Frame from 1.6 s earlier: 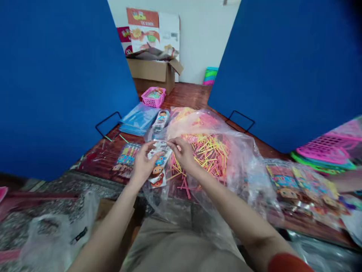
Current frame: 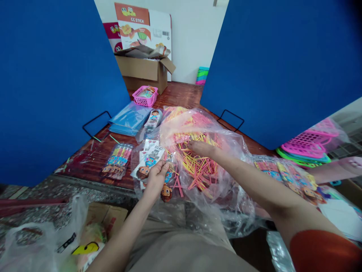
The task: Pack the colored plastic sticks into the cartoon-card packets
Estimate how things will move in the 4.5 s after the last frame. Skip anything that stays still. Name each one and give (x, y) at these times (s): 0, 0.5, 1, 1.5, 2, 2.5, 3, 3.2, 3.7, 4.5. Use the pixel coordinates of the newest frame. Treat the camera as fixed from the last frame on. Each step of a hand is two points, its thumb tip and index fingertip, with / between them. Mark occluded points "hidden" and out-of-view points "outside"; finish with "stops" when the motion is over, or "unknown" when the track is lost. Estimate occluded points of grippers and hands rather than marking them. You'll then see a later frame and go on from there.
clear cartoon-card packet: (168, 178) (172, 177) (175, 179) (176, 179) (176, 180) (173, 178) (173, 178) (176, 178) (183, 179) (188, 173)
bunch of yellow and pink plastic sticks: hidden (202, 142) (200, 151) (204, 146) (204, 141) (198, 156) (199, 150) (201, 146) (207, 141) (199, 148)
left hand: (170, 163)/(168, 169) (175, 166)/(171, 169) (180, 166)/(178, 168) (182, 167)/(180, 168) (182, 167)/(180, 168) (178, 166)/(176, 167) (177, 166)/(176, 166) (180, 166)/(179, 166) (189, 167)/(186, 168) (192, 160)/(191, 158)
right hand: (194, 151)/(191, 151) (196, 145)/(198, 144) (192, 151)/(201, 154) (201, 141)/(199, 147) (198, 142)/(198, 142) (196, 163)/(191, 153) (197, 154)/(197, 155) (196, 147)/(198, 153) (210, 137)/(205, 137) (204, 142)/(194, 143)

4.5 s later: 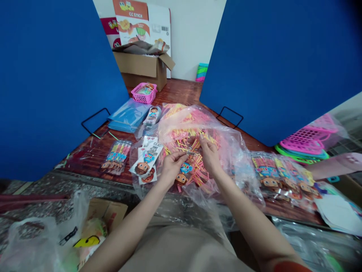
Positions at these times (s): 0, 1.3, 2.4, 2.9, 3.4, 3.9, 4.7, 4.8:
clear cartoon-card packet: (186, 168) (189, 167) (184, 169) (183, 169) (122, 152) (112, 156) stops
clear cartoon-card packet: hidden hidden hidden hidden hidden (150, 150) (154, 161) (160, 163)
bunch of yellow and pink plastic sticks: (196, 144) (192, 159) (187, 163) (186, 163) (124, 148) hidden hidden hidden
left hand: (189, 156)/(188, 154) (194, 163)/(191, 161) (190, 165)/(187, 164) (189, 166)/(186, 165) (131, 151)/(126, 152) (112, 155)/(102, 150) (161, 148)/(158, 151) (165, 153)/(163, 155)
right hand: (200, 138)/(191, 139) (194, 150)/(196, 153) (189, 152)/(189, 148) (191, 152)/(189, 151) (182, 153)/(182, 153) (151, 154)/(159, 145) (162, 144)/(166, 152) (169, 146)/(172, 154)

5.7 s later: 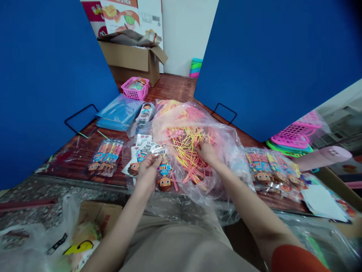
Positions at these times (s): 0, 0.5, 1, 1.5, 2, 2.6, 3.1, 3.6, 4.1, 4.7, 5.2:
clear cartoon-card packet: (164, 168) (169, 168) (170, 175) (172, 172) (174, 173) (178, 174) (178, 174) (179, 175) (181, 175) (181, 174) (182, 169)
bunch of yellow and pink plastic sticks: hidden hidden hidden (197, 142) (202, 139) (202, 149) (199, 144) (198, 143) (208, 137) (197, 142) (186, 150)
left hand: (165, 156)/(160, 158) (170, 155)/(168, 158) (171, 157)/(169, 166) (172, 157)/(169, 161) (178, 158)/(176, 162) (181, 160)/(180, 162) (181, 160)/(180, 162) (181, 161)/(181, 162) (184, 162)/(183, 162) (185, 160)/(184, 160) (185, 158)/(183, 156)
right hand: (195, 148)/(199, 148) (186, 156)/(194, 153) (187, 157)/(192, 158) (191, 149)/(196, 152) (199, 140)/(197, 142) (203, 140)/(202, 141) (197, 144)/(195, 147) (194, 146)/(195, 141) (209, 130)/(207, 133) (196, 140)/(188, 146) (192, 142)/(184, 143)

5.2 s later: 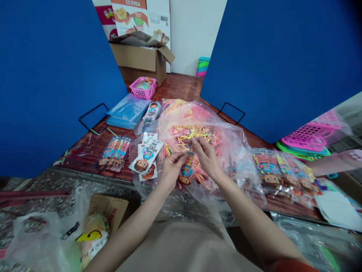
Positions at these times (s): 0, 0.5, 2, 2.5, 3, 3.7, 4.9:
clear cartoon-card packet: (187, 167) (183, 170) (182, 168) (185, 164) (115, 152) (113, 152) (106, 152)
clear cartoon-card packet: hidden hidden hidden hidden hidden (153, 148) (168, 168)
bunch of yellow and pink plastic sticks: (191, 147) (186, 162) (185, 162) (187, 158) (121, 145) hidden hidden
left hand: (189, 155)/(188, 154) (189, 155)/(187, 153) (189, 164)/(184, 163) (189, 163)/(185, 162) (125, 148)/(119, 149) (119, 146)/(116, 144) (171, 155)/(168, 157)
right hand: (196, 140)/(189, 141) (190, 151)/(189, 153) (188, 151)/(190, 150) (193, 147)/(193, 149) (177, 150)/(178, 152) (158, 142)/(160, 142) (189, 157)/(190, 154)

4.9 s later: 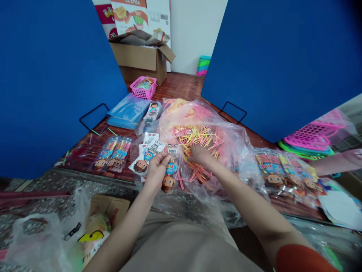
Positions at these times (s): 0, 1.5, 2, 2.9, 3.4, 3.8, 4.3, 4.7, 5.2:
clear cartoon-card packet: (170, 169) (185, 173) (184, 174) (185, 175) (188, 176) (187, 174) (189, 171) stops
bunch of yellow and pink plastic sticks: hidden (208, 148) (208, 142) (210, 145) (210, 139) (205, 142) (198, 145) (193, 150) (188, 161)
left hand: (173, 156)/(170, 157) (187, 161)/(186, 163) (187, 160)/(187, 162) (188, 161)/(189, 162) (191, 162)/(192, 163) (189, 160)/(190, 160) (190, 158)/(189, 155) (190, 157)/(189, 154) (187, 156)/(187, 155)
right hand: (191, 158)/(192, 154) (208, 138)/(207, 143) (206, 143)/(205, 144) (205, 141)/(206, 144) (213, 132)/(207, 137) (203, 138)/(195, 147) (200, 139)/(194, 145) (200, 139)/(191, 141) (195, 152)/(192, 140)

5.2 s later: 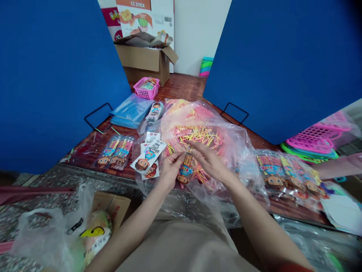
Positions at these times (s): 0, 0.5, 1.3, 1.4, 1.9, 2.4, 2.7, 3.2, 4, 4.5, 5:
clear cartoon-card packet: (186, 168) (185, 170) (184, 172) (186, 169) (167, 162) (105, 154) (107, 153) (104, 151) stops
clear cartoon-card packet: hidden hidden hidden hidden hidden (152, 151) (153, 150) (155, 146) (153, 145) (163, 156) (170, 162)
bunch of yellow and pink plastic sticks: (188, 159) (187, 163) (187, 164) (188, 162) (173, 155) hidden hidden hidden hidden hidden hidden
left hand: (187, 155)/(188, 154) (188, 155)/(188, 153) (187, 154)/(187, 154) (187, 154)/(187, 154) (174, 161)/(172, 160) (115, 148)/(105, 151) (115, 145)/(112, 144) (155, 140)/(153, 138) (148, 133)/(150, 135) (164, 143)/(162, 147) (173, 148)/(169, 152)
right hand: (195, 151)/(192, 139) (190, 157)/(190, 153) (189, 157)/(194, 156) (190, 155)/(194, 155) (188, 148)/(187, 145) (159, 146)/(164, 143) (160, 144)/(163, 144) (166, 132)/(167, 138) (195, 138)/(200, 146) (187, 139)/(193, 137) (190, 144)/(192, 143)

